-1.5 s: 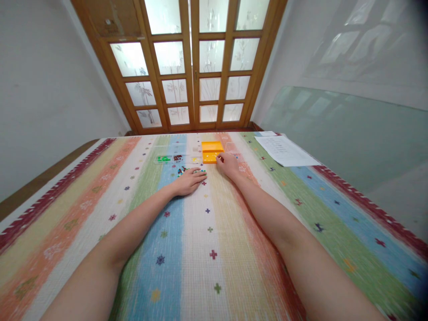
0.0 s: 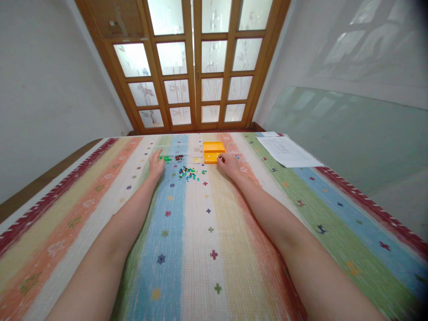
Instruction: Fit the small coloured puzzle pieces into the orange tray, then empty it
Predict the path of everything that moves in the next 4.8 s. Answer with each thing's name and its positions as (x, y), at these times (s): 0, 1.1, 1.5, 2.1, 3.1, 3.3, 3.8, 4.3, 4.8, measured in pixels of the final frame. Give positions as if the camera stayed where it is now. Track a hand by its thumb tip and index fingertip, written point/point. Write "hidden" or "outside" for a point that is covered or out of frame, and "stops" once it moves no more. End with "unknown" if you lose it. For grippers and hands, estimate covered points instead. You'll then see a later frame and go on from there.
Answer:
small green piece: hidden hidden (179, 170) (161, 157) hidden hidden hidden hidden hidden
small brown piece: hidden hidden hidden hidden hidden hidden (182, 167) (182, 167) (177, 159)
left hand: (162, 162)/(163, 150) (178, 178)/(180, 177) (179, 175)/(180, 174) (161, 157)/(160, 155) (180, 172)/(182, 170) (181, 172)/(183, 171) (181, 171)/(183, 171) (181, 171)/(182, 171) (176, 163)/(179, 162)

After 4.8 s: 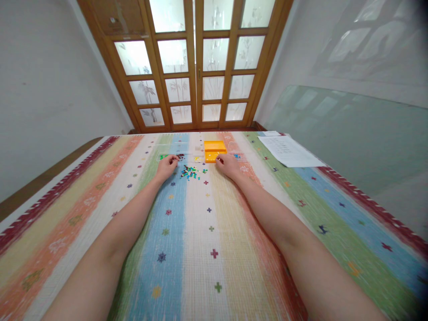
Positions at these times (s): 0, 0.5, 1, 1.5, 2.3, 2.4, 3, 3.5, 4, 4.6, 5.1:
small brown piece: hidden hidden hidden hidden hidden hidden (183, 167) (177, 158) hidden hidden hidden
left hand: (177, 161)/(179, 161) (180, 165)/(185, 159) (185, 168)/(189, 169) (183, 169)/(189, 168) (165, 159)/(168, 152) (168, 161)/(173, 157) (182, 169)/(184, 169) (176, 162)/(178, 162) (174, 161)/(177, 154) (183, 169)/(189, 169) (182, 168)/(186, 168)

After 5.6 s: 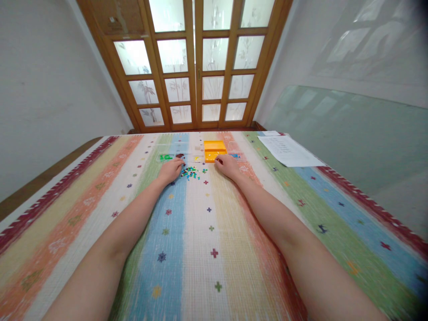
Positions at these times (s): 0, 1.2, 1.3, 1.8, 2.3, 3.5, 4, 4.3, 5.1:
left hand: (181, 166)/(186, 166) (182, 169)/(188, 167) (182, 169)/(188, 167) (177, 162)/(185, 156) (176, 160)/(180, 155) (169, 159)/(169, 158) (167, 158)/(168, 153) (181, 171)/(182, 171) (190, 170)/(191, 170)

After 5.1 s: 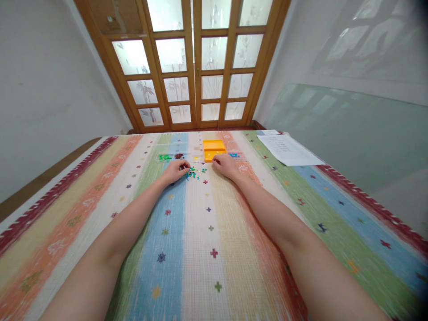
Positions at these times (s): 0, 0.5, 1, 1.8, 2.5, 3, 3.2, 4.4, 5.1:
small blue piece: hidden hidden hidden hidden (197, 175) (222, 154) (232, 150) hidden hidden
right hand: (214, 162)/(214, 164) (202, 170)/(200, 171) (200, 171)/(200, 173) (200, 175)/(197, 174) (198, 177)/(196, 178) (223, 153)/(222, 154) (232, 150)/(231, 151) (201, 167)/(200, 167) (207, 161)/(206, 162)

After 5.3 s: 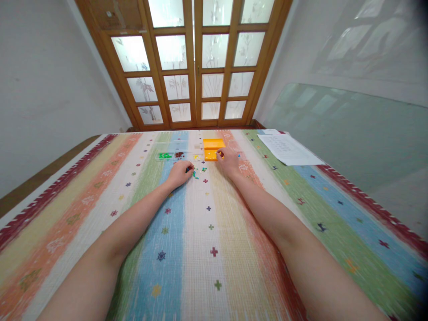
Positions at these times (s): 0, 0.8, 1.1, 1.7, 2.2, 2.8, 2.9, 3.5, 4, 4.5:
left hand: (192, 171)/(193, 171) (192, 174)/(194, 173) (192, 173)/(194, 174) (194, 172)/(193, 173) (193, 174)/(196, 174) (191, 171)/(193, 171) (193, 173)/(195, 173) (184, 164)/(187, 163) (178, 159)/(179, 150) (179, 162)/(183, 154)
right hand: (219, 153)/(217, 154) (202, 172)/(201, 172) (214, 157)/(213, 156) (220, 155)/(219, 154) (216, 157)/(214, 158) (215, 158)/(213, 159) (214, 158)/(213, 160) (206, 167)/(203, 167) (206, 169)/(204, 170) (210, 162)/(207, 163)

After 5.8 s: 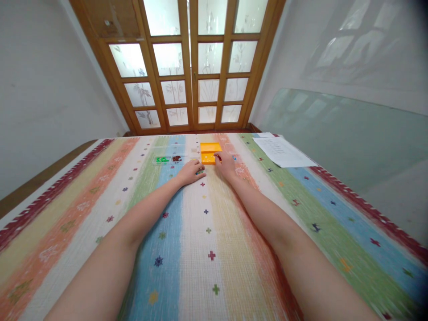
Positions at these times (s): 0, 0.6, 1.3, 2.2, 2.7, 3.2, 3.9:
left hand: (205, 175)/(204, 171) (194, 178)/(195, 170) (190, 176)/(191, 172) (187, 175)/(192, 173) (188, 176)/(192, 175) (191, 178)/(196, 176) (188, 176)/(192, 176)
right hand: (218, 158)/(214, 156) (204, 168)/(201, 167) (198, 175)/(196, 173) (201, 173)/(200, 173) (201, 174)/(199, 174) (202, 172)/(199, 173) (217, 157)/(214, 156)

